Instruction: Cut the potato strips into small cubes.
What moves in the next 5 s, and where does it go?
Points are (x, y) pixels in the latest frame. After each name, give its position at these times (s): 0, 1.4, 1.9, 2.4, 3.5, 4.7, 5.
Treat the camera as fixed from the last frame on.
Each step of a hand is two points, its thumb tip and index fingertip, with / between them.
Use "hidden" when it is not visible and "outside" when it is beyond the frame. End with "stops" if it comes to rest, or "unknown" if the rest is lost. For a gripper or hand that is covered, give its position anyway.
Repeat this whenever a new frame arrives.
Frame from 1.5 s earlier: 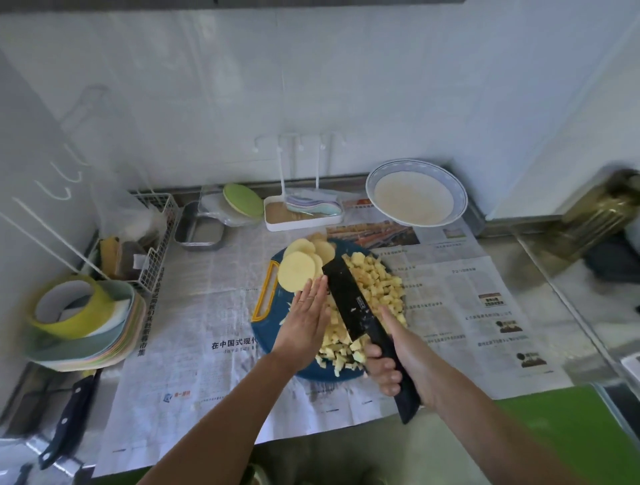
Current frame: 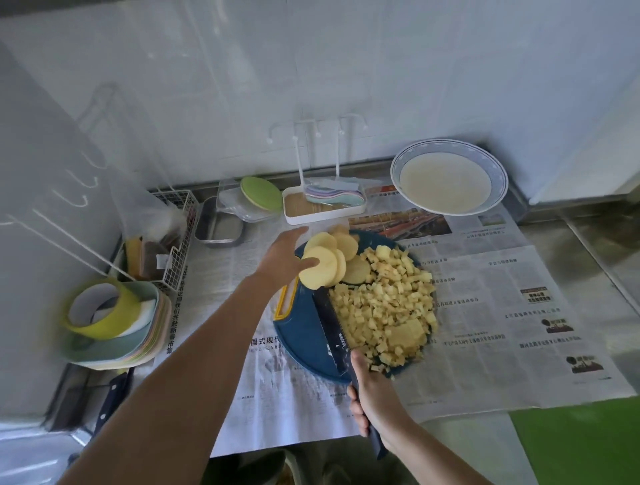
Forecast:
black kitchen knife: (345, 362) (362, 347) (386, 326) (412, 319) (461, 344) (462, 331) (489, 322)
stack of round potato slices: (321, 265) (311, 325) (316, 323) (321, 318) (308, 326) stops
left hand: (317, 261)/(304, 228) (306, 355)/(309, 329) (336, 336)/(298, 292) (333, 330)/(324, 304) (403, 403)/(407, 391) (379, 327)/(419, 286) (360, 309)/(379, 268)
right hand: (349, 352)/(354, 399) (366, 336)/(369, 382) (391, 312)/(392, 362) (412, 304)/(421, 352) (459, 333)/(485, 381) (447, 339)/(466, 328) (488, 333)/(512, 331)

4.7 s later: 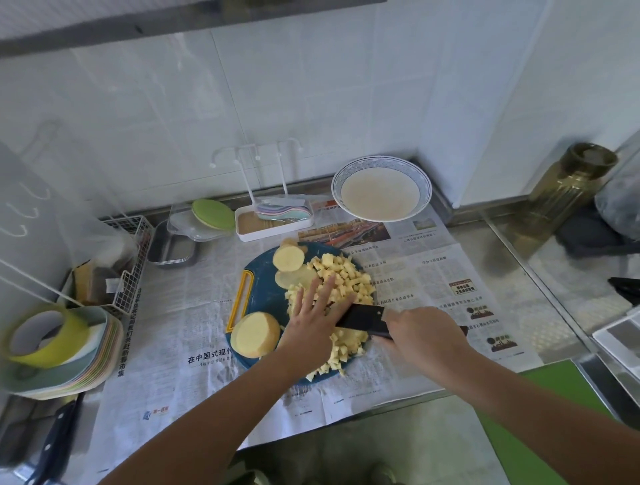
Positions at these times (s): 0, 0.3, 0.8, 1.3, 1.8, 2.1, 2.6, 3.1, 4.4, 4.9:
black kitchen knife: (385, 321) (407, 311) (367, 304) (318, 340) (287, 359) (257, 387) (298, 359) (307, 351) (282, 371) (281, 363)
stack of round potato slices: (255, 334) (255, 334) (263, 334) (262, 331) (229, 325) (196, 309) (235, 328) (259, 345) (254, 337) (254, 337)
left hand: (320, 328)/(351, 285) (304, 313)/(320, 274) (272, 303)/(280, 285) (273, 348)/(259, 305) (243, 348)/(227, 302) (214, 306)/(191, 289) (250, 347)/(230, 298) (256, 372)/(271, 310) (271, 349)/(239, 310) (273, 337)/(246, 315)
right hand: (372, 330)/(390, 319) (404, 320)/(427, 317) (364, 321)/(389, 336) (308, 354)/(333, 374) (285, 347)/(294, 391) (257, 379)/(268, 422) (300, 350)/(298, 391) (312, 338)/(306, 380) (276, 371)/(289, 414) (279, 366)/(290, 401)

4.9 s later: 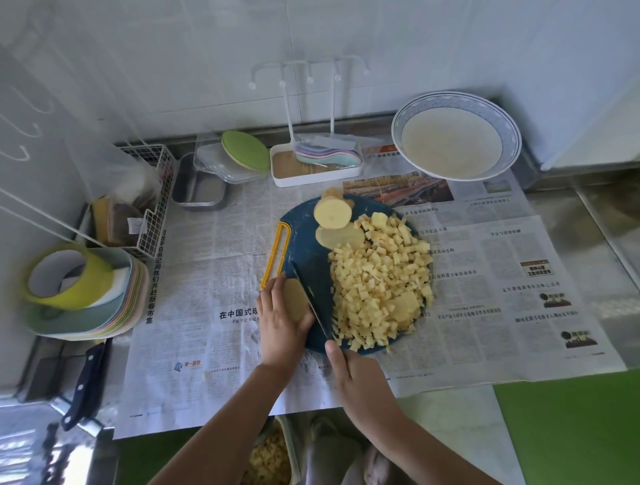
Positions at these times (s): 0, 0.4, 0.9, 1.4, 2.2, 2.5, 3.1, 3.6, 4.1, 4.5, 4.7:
black kitchen knife: (328, 338) (327, 337) (320, 324) (324, 330) (314, 321) (327, 321) (316, 337) (313, 328) (327, 328) (320, 335) (319, 334)
left hand: (314, 303)/(284, 275) (320, 299)/(284, 280) (309, 303)/(286, 277) (300, 301)/(284, 279) (299, 302)/(284, 279) (287, 296)/(283, 276) (295, 295)/(283, 280) (297, 298)/(282, 281) (286, 297)/(280, 281) stops
right hand: (327, 342)/(338, 381) (326, 346)/(325, 370) (318, 328)/(331, 369) (326, 339)/(338, 376) (313, 327)/(328, 368) (327, 320)/(332, 364) (320, 345)/(334, 385) (313, 332)/(327, 374) (327, 329)/(338, 375) (324, 345)/(341, 384) (323, 344)/(343, 384)

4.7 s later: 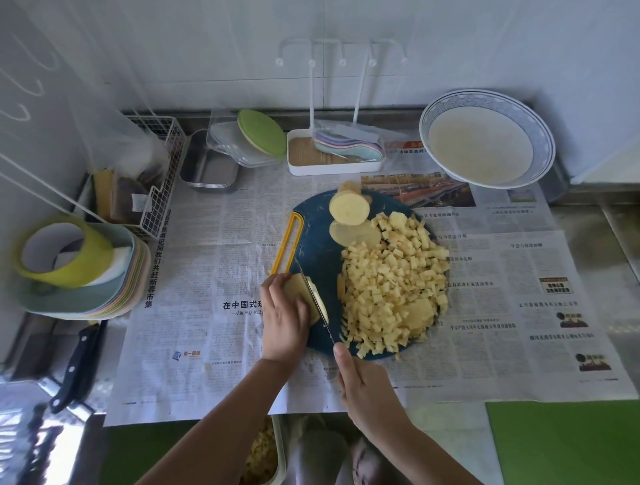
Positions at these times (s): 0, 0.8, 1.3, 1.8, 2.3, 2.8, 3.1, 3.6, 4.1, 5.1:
black kitchen knife: (331, 337) (318, 338) (333, 324) (326, 336) (320, 326) (323, 326) (312, 325) (319, 326) (309, 323) (319, 325)
left hand: (296, 294)/(289, 278) (297, 293)/(288, 277) (285, 289)/(285, 277) (284, 290)/(284, 281) (285, 290)/(289, 289) (287, 291)/(290, 287) (286, 294)/(288, 286) (286, 294)/(287, 290) (283, 295)/(286, 290) (283, 290)/(285, 286)
right hand: (335, 348)/(352, 391) (321, 345)/(331, 390) (339, 317)/(342, 363) (328, 339)/(335, 393) (320, 326)/(335, 373) (325, 326)/(330, 371) (309, 332)/(319, 372) (320, 324)/(334, 366) (310, 326)/(322, 369) (319, 322)/(333, 371)

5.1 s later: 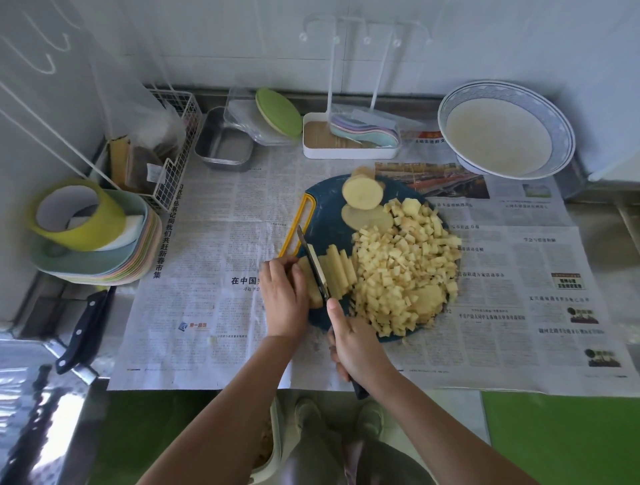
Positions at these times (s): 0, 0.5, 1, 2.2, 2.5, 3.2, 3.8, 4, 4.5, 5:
black kitchen knife: (328, 302) (335, 318) (335, 318) (338, 306) (329, 315) (316, 304) (316, 307) (312, 305) (313, 306) (327, 309)
stack of round potato slices: (309, 281) (309, 282) (308, 280) (306, 282) (303, 278) (302, 273) (302, 277) (300, 286) stops
left hand: (293, 267)/(294, 264) (297, 267)/(294, 268) (296, 266)/(294, 269) (292, 270)/(292, 269) (292, 268)/(292, 273) (293, 269)/(294, 277) (293, 268)/(293, 278) (290, 266)/(289, 276) (300, 278)/(288, 287) (298, 279)/(284, 289)
right hand: (328, 299)/(339, 348) (338, 306)/(342, 358) (335, 307)/(342, 359) (344, 298)/(343, 348) (333, 308)/(333, 359) (299, 320)/(308, 335) (319, 311)/(322, 349) (315, 310)/(319, 356) (316, 308)/(325, 353) (333, 298)/(337, 350)

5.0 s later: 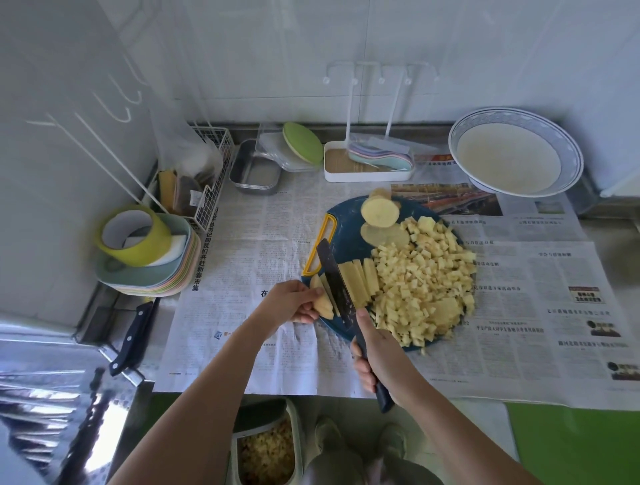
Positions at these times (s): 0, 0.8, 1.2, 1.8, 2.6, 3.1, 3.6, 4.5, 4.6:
black kitchen knife: (350, 318) (332, 308) (337, 312) (344, 302) (340, 330) (331, 316) (341, 321) (333, 325) (333, 325)
right hand: (356, 308)/(360, 356) (336, 305)/(340, 341) (340, 308)/(352, 351) (344, 289)/(351, 334) (340, 322)/(349, 371) (330, 311)/(332, 352) (345, 309)/(347, 353) (333, 314)/(341, 361) (333, 313)/(341, 362)

